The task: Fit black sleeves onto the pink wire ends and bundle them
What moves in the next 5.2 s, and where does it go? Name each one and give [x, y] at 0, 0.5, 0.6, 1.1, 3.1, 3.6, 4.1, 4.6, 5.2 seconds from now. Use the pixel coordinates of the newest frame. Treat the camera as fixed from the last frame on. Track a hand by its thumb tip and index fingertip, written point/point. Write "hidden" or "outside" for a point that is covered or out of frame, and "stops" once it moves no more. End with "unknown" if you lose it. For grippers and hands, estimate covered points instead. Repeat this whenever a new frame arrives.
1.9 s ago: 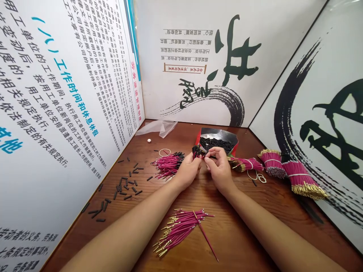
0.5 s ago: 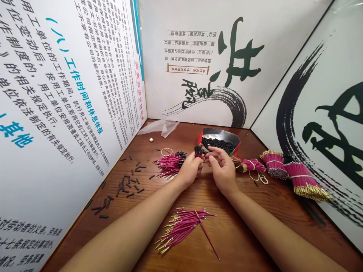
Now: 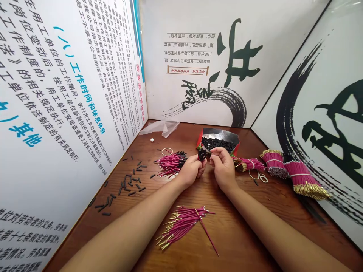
small bunch of pink wires with black sleeves: [202, 155] [206, 154] [207, 154] [205, 155] [195, 150] [192, 148] [176, 149] [176, 159] [181, 159]
right hand: [212, 155]/[211, 153] [215, 155]/[214, 155] [215, 154]/[214, 154] [211, 156]/[207, 153] [208, 155]/[204, 153] [210, 154]/[206, 154] [210, 156]/[207, 156] stops

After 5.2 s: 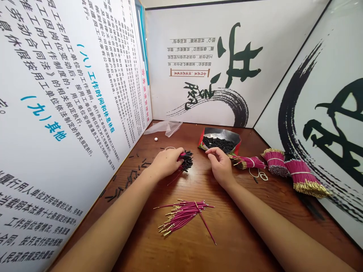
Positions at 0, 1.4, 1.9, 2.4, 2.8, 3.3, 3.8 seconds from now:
small bunch of pink wires with black sleeves: [183, 156] [179, 155] [179, 156] [178, 155] [177, 154] [173, 140] [165, 136]
left hand: [182, 160]/[182, 157] [183, 166]/[180, 155] [176, 159]/[176, 161] [174, 158]/[176, 158] [175, 158]/[175, 159] [178, 148]/[174, 149] [171, 142]/[168, 142]

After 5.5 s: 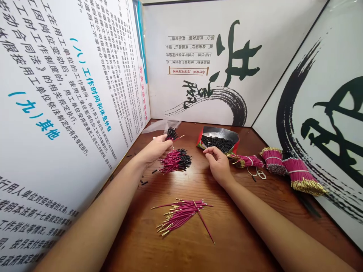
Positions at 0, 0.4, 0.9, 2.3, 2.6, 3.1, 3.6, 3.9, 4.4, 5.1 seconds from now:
small bunch of pink wires with black sleeves: [170, 137] [173, 137] [206, 167] [191, 156] [192, 156] [194, 159] [193, 157] [191, 155] [190, 155] [193, 156]
small black sleeve: hidden hidden [215, 140] hidden hidden hidden [205, 159] [205, 154] [201, 156] hidden
left hand: [175, 146]/[169, 143] [181, 144]/[172, 144] [214, 177]/[210, 178] [202, 161]/[201, 159] [202, 162]/[202, 159] [205, 165]/[205, 161] [203, 163]/[203, 160] [201, 161]/[200, 158] [200, 160]/[198, 158] [197, 163]/[193, 164]
right hand: [206, 154]/[205, 154] [206, 154]/[204, 155] [215, 143]/[215, 143] [211, 155]/[212, 163] [211, 155]/[213, 164] [212, 154]/[213, 163] [207, 156]/[207, 161] [206, 155]/[208, 150] [200, 156]/[202, 153] [203, 159]/[198, 154]

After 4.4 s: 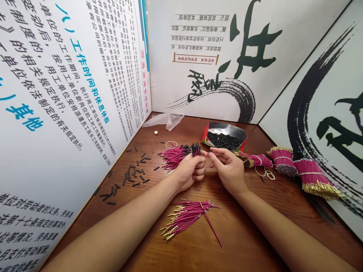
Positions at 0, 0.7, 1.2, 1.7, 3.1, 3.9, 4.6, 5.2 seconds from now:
small bunch of pink wires with black sleeves: [196, 153] [199, 153] [199, 153] [198, 153] [205, 157] [209, 157] [213, 165] [186, 144]
left hand: [208, 158]/[205, 156] [204, 162]/[200, 163] [207, 162]/[200, 162] [211, 153]/[204, 158] [206, 169]/[206, 164] [214, 169]/[211, 165] [212, 179]/[212, 178] [180, 149]/[184, 149]
right hand: [208, 154]/[210, 150] [211, 157]/[206, 152] [212, 156]/[208, 152] [213, 156]/[209, 153] [213, 156]/[211, 154] [216, 153]/[213, 152] stops

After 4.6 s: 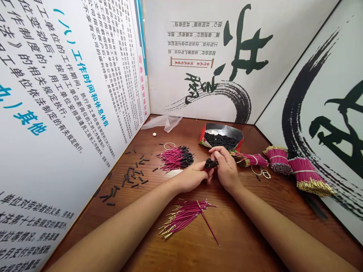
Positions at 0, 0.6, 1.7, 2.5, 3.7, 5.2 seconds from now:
small bunch of pink wires with black sleeves: [209, 165] [183, 145] hidden hidden hidden hidden
left hand: [208, 179]/[209, 177] [177, 150]/[181, 150] [177, 154]/[175, 152] [179, 170]/[178, 151] [182, 161]/[179, 159] [181, 160]/[179, 157]

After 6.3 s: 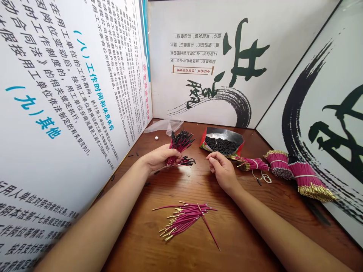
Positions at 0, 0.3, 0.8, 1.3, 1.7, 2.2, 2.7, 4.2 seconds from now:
large bunch of pink wires with black sleeves: [178, 148] [181, 151] [186, 157] [189, 160] [192, 159] [200, 159] [199, 160] [195, 158]
left hand: [183, 157]/[180, 152] [188, 159]/[186, 155] [192, 167]/[189, 162] [193, 172]/[189, 170] [198, 171]/[193, 164] [198, 165]/[195, 161] [194, 162]/[194, 157] [191, 160]/[190, 156]
right hand: [209, 158]/[208, 160] [209, 158]/[207, 161] [209, 158]/[207, 161] [209, 158]/[207, 161] [209, 158]/[207, 161] [210, 159]/[210, 164] [212, 158]/[208, 160] [205, 164]/[200, 161]

